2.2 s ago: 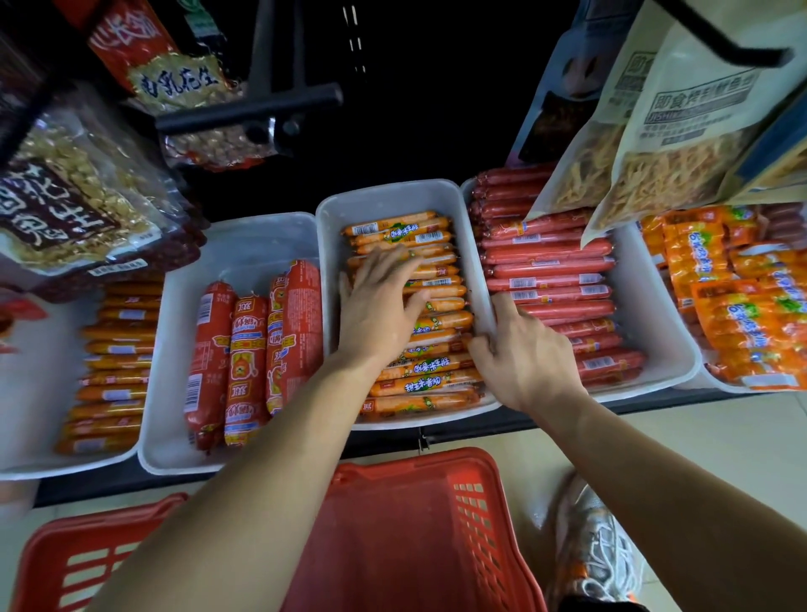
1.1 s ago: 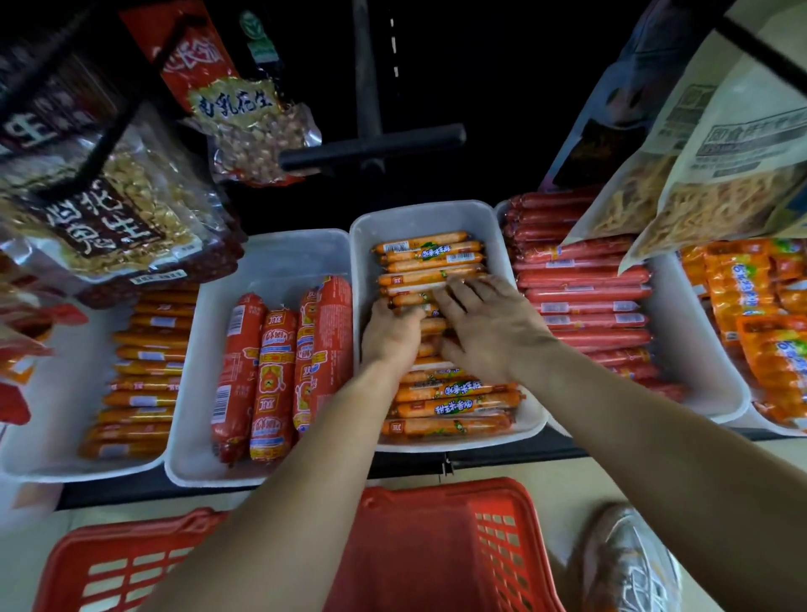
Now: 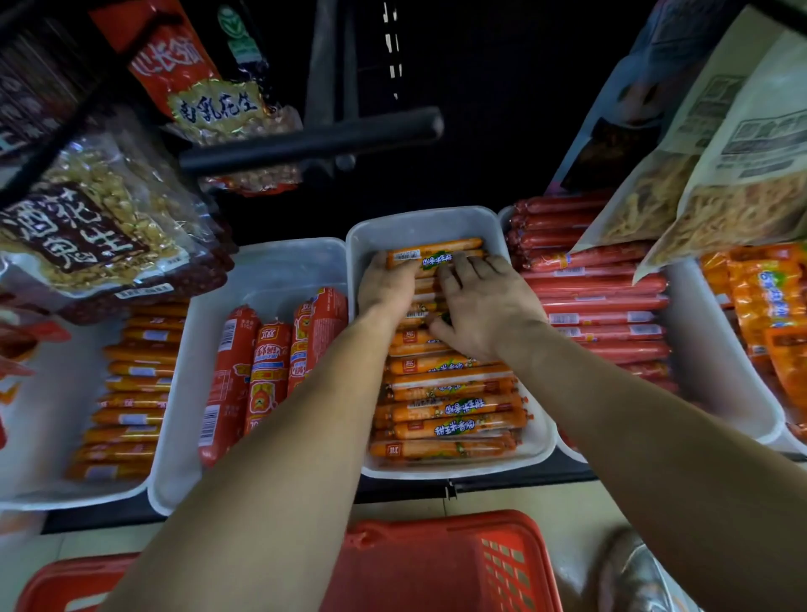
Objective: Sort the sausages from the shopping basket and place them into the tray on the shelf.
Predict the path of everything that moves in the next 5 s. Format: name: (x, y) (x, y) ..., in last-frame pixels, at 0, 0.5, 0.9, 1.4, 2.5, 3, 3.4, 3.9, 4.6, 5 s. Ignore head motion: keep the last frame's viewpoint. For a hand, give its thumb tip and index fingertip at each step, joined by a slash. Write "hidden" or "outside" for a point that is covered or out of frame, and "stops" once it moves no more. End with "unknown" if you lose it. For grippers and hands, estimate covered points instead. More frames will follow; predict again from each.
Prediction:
left hand: (418, 260)/(414, 258) (409, 312)/(395, 304) (435, 371)/(412, 342) (408, 379)/(402, 338) (350, 461)/(359, 399) (351, 462)/(361, 400) (342, 451)/(359, 399) (344, 424)/(361, 389) (331, 430)/(360, 405) (353, 424)/(366, 390)
right hand: (425, 315)/(444, 260) (447, 334)/(457, 285) (449, 370)/(456, 307) (436, 390)/(424, 332) (378, 444)/(372, 444) (393, 444)/(383, 458) (424, 387)/(396, 382) (410, 430)/(383, 419) (384, 442)/(377, 452) (448, 393)/(440, 345)

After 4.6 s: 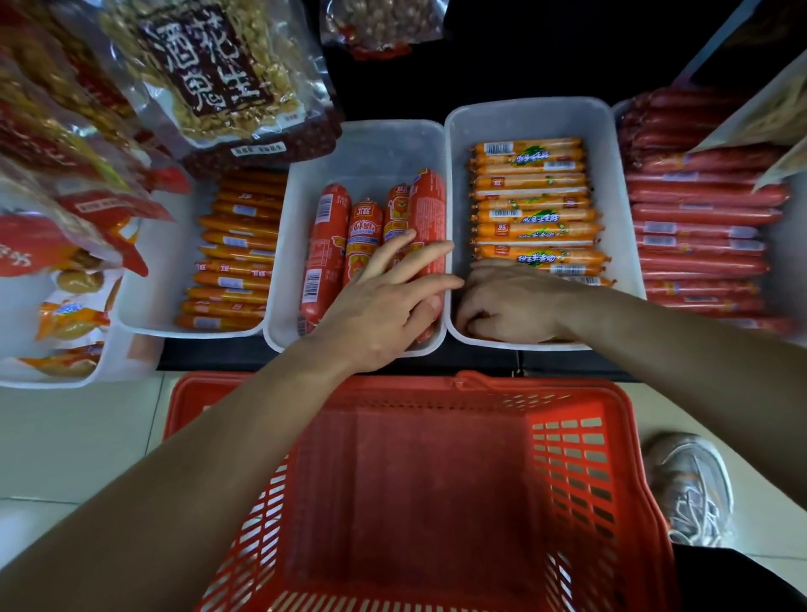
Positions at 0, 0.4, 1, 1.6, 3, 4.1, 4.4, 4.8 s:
left hand: (434, 296)/(456, 281) (453, 294)/(464, 267) (553, 236)/(540, 188) (559, 186)/(546, 145) (577, 217)/(559, 165) (479, 248)/(478, 213) (505, 262)/(493, 207) (560, 220)/(546, 171)
right hand: (468, 321)/(457, 332) (548, 274)/(534, 237) (609, 257)/(603, 212) (605, 261)/(609, 207) (600, 261)/(608, 204) (528, 324)/(512, 220) (550, 261)/(548, 200) (628, 236)/(650, 199)

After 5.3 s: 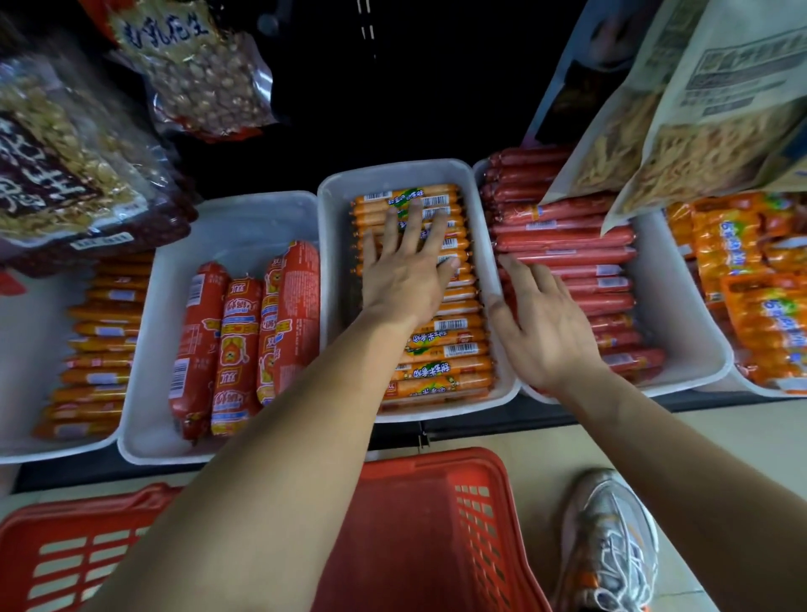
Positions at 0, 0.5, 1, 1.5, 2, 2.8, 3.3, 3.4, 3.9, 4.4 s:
pile of thin orange sausages: (422, 295) (420, 295) (419, 298) (421, 295) (419, 292) (406, 285) stops
thick red sausage: (198, 343) (198, 343) (198, 343) (198, 343) (198, 343) (188, 348) (222, 335) (222, 336) (215, 335) (215, 336)
thick red sausage: (298, 317) (298, 317) (298, 317) (298, 317) (298, 317) (282, 333) (299, 327) stops
left hand: (455, 254)/(440, 208) (406, 260)/(372, 229) (394, 213)/(367, 203) (402, 301)/(384, 287) (416, 339)/(388, 312) (125, 462)/(139, 385) (218, 389)/(218, 323) (216, 387)/(212, 323) (238, 378)/(206, 333) (225, 385)/(235, 333)
right hand: (494, 292)/(506, 257) (490, 294)/(501, 258) (427, 294)/(429, 228) (421, 297)/(429, 230) (418, 333)/(408, 271) (264, 405)/(265, 325) (250, 397)/(262, 304) (240, 402)/(260, 305) (258, 396)/(263, 305) (261, 393)/(268, 305)

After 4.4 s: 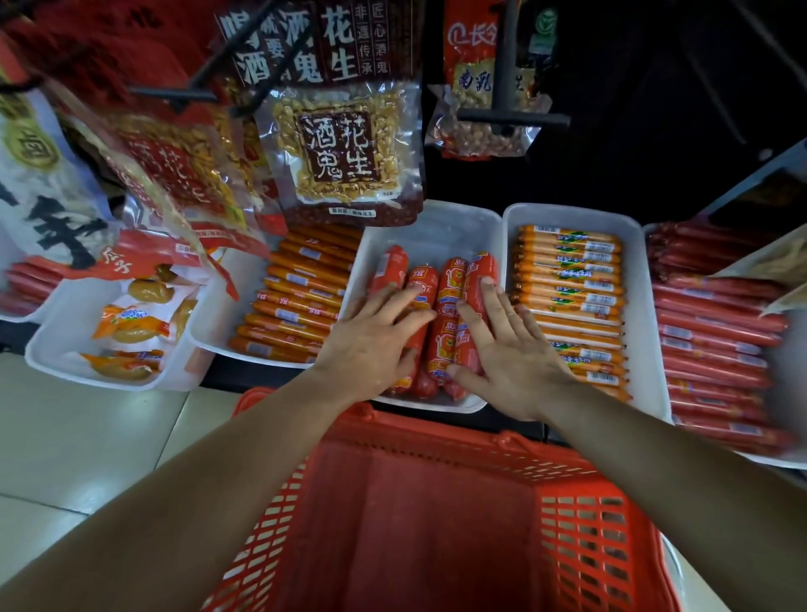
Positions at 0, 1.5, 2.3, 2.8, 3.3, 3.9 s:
thick red sausage: (380, 307) (367, 304) (372, 307) (375, 325) stops
thick red sausage: (411, 327) (394, 324) (400, 328) stops
thick red sausage: (445, 321) (435, 324) (435, 338) stops
thick red sausage: (473, 322) (469, 334) (468, 343) stops
left hand: (418, 348)/(428, 310) (440, 351)/(429, 299) (367, 320)/(366, 281) (345, 311)/(354, 278) (352, 314)/(353, 274) (359, 320)/(357, 273)
right hand: (447, 364)/(463, 295) (460, 350)/(463, 289) (404, 271)/(425, 244) (357, 283)/(378, 257) (388, 273)/(414, 275) (399, 284)/(431, 273)

